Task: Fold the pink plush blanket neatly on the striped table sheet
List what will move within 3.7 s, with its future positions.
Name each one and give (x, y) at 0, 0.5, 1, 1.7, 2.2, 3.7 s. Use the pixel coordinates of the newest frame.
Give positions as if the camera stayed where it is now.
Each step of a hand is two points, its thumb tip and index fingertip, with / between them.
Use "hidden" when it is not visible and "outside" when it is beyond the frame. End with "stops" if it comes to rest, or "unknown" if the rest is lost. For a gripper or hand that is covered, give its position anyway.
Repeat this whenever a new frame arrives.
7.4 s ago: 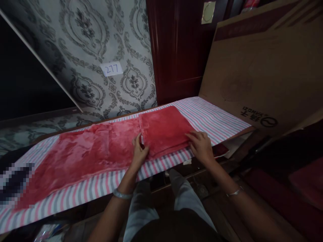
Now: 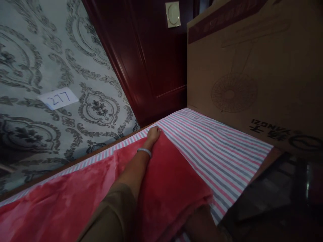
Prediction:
pink plush blanket: (108, 185) (75, 209) (107, 204) (137, 167) (139, 184) (129, 192)
left hand: (160, 130)/(161, 131) (146, 139)/(143, 140) (135, 137)/(135, 133) (165, 127)/(165, 127) (125, 156)/(125, 150) (97, 197)/(103, 185)

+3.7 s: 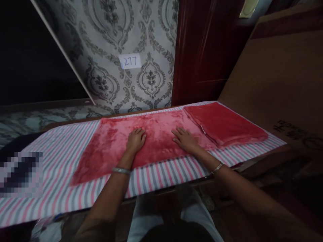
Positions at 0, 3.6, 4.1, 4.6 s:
pink plush blanket: (164, 139) (158, 142) (156, 138) (159, 143)
right hand: (175, 137)/(173, 129) (187, 160)/(188, 159) (188, 158)/(187, 156) (188, 158)/(191, 159)

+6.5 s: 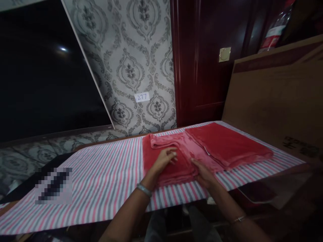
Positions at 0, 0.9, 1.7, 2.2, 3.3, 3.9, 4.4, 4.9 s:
left hand: (176, 154)/(176, 149) (151, 163)/(152, 156) (152, 162)/(150, 153) (153, 164)/(151, 153) (154, 163)/(152, 153) (155, 162)/(152, 152) (152, 163)/(150, 153) (159, 182)/(158, 169)

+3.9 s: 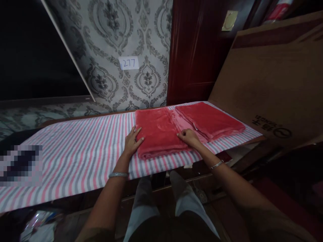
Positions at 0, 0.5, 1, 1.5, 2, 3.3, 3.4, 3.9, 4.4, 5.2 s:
left hand: (144, 138)/(141, 128) (141, 138)/(139, 128) (149, 154)/(148, 143) (147, 151)/(145, 143) (142, 157)/(148, 148) (165, 125)/(165, 119) (167, 122)/(166, 117) (162, 109)/(160, 111) (163, 111)/(162, 111) (181, 118)/(182, 113)
right hand: (178, 134)/(182, 138) (181, 135)/(186, 139) (180, 128)/(182, 126) (174, 113)/(177, 113) (182, 134)/(183, 133) (178, 132)/(179, 127) (179, 132)/(179, 127) (179, 134)/(180, 126) (181, 134)/(181, 127) (193, 130)/(192, 122)

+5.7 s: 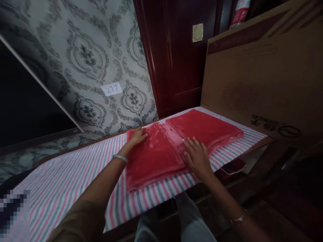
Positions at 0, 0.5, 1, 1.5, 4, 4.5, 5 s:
pink plush blanket: (177, 145) (177, 145) (176, 148) (176, 147) (169, 142) (176, 149) (177, 153)
left hand: (144, 135)/(143, 129) (130, 167)/(126, 161) (137, 173)/(128, 160) (138, 177)/(128, 159) (152, 103)/(152, 106) unknown
right hand: (184, 152)/(180, 142) (170, 174)/(167, 158) (170, 173)/(169, 158) (170, 172)/(169, 157) (182, 137)/(179, 136) (199, 138)/(191, 138) (200, 146)/(197, 145)

